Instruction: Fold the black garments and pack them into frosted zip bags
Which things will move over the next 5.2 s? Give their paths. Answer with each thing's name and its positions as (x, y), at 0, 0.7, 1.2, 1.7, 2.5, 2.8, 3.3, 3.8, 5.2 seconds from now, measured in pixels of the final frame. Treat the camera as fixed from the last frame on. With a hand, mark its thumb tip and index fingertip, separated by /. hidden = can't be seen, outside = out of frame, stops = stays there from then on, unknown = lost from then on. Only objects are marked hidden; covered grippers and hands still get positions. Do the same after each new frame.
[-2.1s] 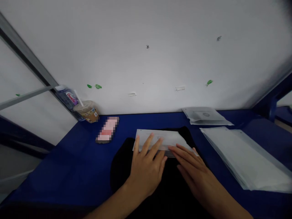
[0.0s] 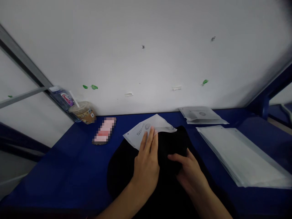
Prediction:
frosted zip bag with logo: (148, 129) (163, 139) (164, 146) (163, 149) (164, 152) (160, 154) (162, 157) (160, 156) (201, 111)
black garment: (170, 149) (165, 143) hidden hidden hidden hidden hidden hidden hidden
left hand: (148, 157)/(160, 131) (164, 169)/(181, 151) (158, 163)/(164, 161) (158, 164)/(160, 169) (136, 166)/(138, 173) (134, 166)/(135, 174) (161, 161)/(158, 144) (158, 165)/(150, 142) (148, 157)/(145, 142)
right hand: (167, 154)/(172, 140) (165, 140)/(161, 133) (173, 145)/(163, 144) (166, 153)/(161, 139) (148, 173)/(146, 174) (186, 174)/(180, 174) (167, 163)/(162, 144) (161, 169)/(158, 145) (211, 119)/(209, 118)

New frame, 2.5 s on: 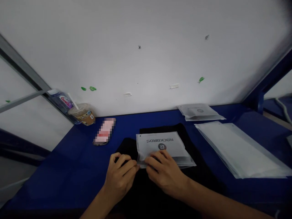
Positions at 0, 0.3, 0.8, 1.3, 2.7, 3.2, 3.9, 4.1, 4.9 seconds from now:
frosted zip bag with logo: (163, 148) (159, 151) (161, 154) (161, 153) (199, 108) stops
black garment: hidden hidden hidden hidden (166, 165) (162, 163) (165, 173) (166, 174) (167, 182)
left hand: (137, 164)/(139, 171) (135, 164)/(137, 172) (161, 158)/(158, 142) (158, 163)/(150, 141) (149, 155)/(145, 140) (141, 130)/(140, 127) (141, 151)/(144, 150) (140, 153)/(146, 151) (126, 202)/(127, 208)
right hand: (149, 170)/(148, 171) (186, 170)/(180, 170) (167, 160)/(162, 142) (162, 166)/(158, 143) (209, 115)/(207, 115) (178, 126)/(177, 123) (197, 149)/(193, 148) (199, 150)/(190, 147) (225, 199)/(219, 192)

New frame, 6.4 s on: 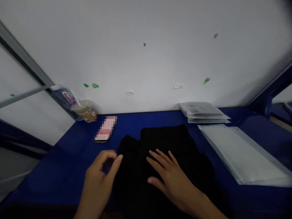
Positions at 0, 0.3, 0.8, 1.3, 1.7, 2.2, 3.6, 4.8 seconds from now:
frosted zip bag with logo: (241, 154) (241, 154) (241, 154) (241, 154) (241, 154) (241, 154) (154, 126) (147, 124)
black garment: (157, 176) (168, 173) (164, 170) (168, 171) (170, 167) (165, 163) (162, 165) (159, 161)
left hand: (121, 157)/(117, 162) (157, 167)/(158, 168) (153, 163)/(141, 146) (156, 164)/(162, 155) (168, 178)/(179, 169) (178, 174)/(173, 145) (137, 141)/(143, 132) (134, 138)/(139, 128)
right hand: (149, 179)/(146, 158) (163, 168)/(152, 151) (177, 169)/(161, 156) (176, 157)/(170, 146) (173, 156)/(171, 141) (196, 148)/(193, 137) (163, 151)/(168, 145) (156, 151)/(160, 146)

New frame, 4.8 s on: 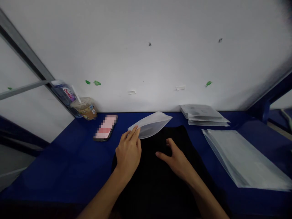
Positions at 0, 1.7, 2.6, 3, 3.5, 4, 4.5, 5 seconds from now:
frosted zip bag with logo: (151, 124) (165, 144) (165, 150) (165, 151) (160, 154) (161, 157) (160, 157) (168, 144)
left hand: (136, 137)/(141, 127) (161, 169)/(172, 162) (151, 167)/(154, 169) (138, 167)/(142, 171) (133, 165)/(133, 175) (167, 172)/(159, 144) (165, 171)/(154, 143) (143, 148)/(140, 134)

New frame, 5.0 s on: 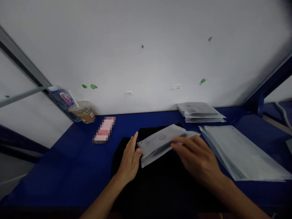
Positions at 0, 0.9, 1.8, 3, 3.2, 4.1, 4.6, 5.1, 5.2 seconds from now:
frosted zip bag with logo: (164, 142) (199, 107) stops
black garment: hidden (163, 169) (159, 166) (163, 167) (163, 169) (165, 182) (162, 179) (157, 175) (155, 175)
left hand: (141, 148)/(138, 135) (152, 159)/(147, 142) (149, 186)/(145, 153) (140, 151)/(144, 151) (139, 154)/(144, 151) (126, 212)/(127, 217) (129, 152)/(127, 155) (121, 152)/(117, 155) (117, 154)/(113, 158)
right hand: (180, 148)/(172, 147) (210, 111)/(208, 113) (171, 175)/(167, 150) (195, 149)/(188, 148) (196, 148)/(187, 148) unknown

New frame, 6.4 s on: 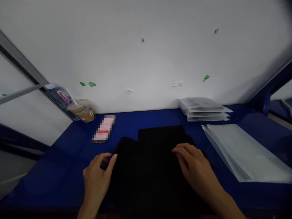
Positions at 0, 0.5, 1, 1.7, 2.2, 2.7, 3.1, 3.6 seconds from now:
black garment: (154, 175) (154, 176) (166, 174) (164, 172) (151, 162) (169, 166) (167, 166) (162, 166)
left hand: (116, 156)/(113, 159) (115, 161)/(113, 166) (156, 161)/(159, 164) (152, 163)/(141, 149) (139, 162)/(128, 149) (170, 177)/(183, 167) (166, 181)/(177, 174) (171, 184)/(163, 150)
right hand: (178, 156)/(170, 152) (156, 171)/(148, 163) (164, 166)/(156, 151) (178, 165)/(161, 151) (167, 167)/(152, 153) (172, 155)/(172, 142) (175, 153)/(172, 139) (159, 170)/(162, 145)

